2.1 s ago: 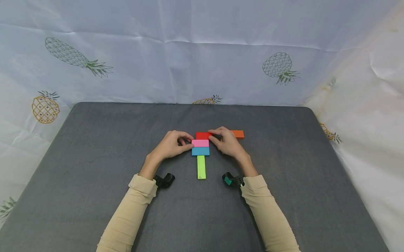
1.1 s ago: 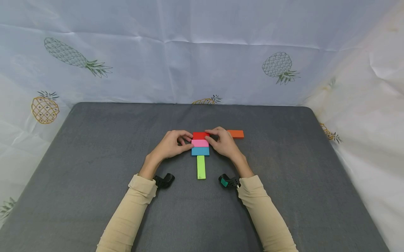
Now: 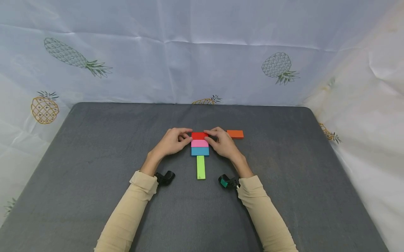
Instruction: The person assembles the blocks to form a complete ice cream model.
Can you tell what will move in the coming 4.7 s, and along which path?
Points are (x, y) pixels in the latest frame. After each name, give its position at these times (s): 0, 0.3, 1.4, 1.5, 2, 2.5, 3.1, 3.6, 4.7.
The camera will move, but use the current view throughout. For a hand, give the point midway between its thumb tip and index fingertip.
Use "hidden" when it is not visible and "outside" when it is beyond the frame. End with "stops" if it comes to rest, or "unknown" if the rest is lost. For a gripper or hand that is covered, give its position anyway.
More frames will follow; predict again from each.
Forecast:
right hand: (204, 135) (204, 135) (206, 135) (207, 134) (223, 132) (235, 133) (238, 133) (238, 135) (232, 132)

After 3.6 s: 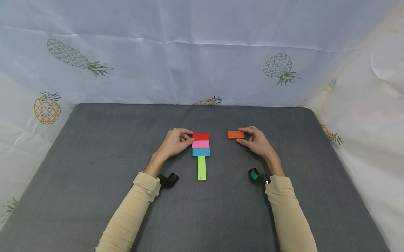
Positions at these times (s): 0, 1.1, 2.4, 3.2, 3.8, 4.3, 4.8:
orange block: (236, 135) (231, 132) (216, 129) (210, 130) (209, 130) (207, 130) (205, 130)
right hand: (239, 136) (233, 133) (217, 129) (212, 130) stops

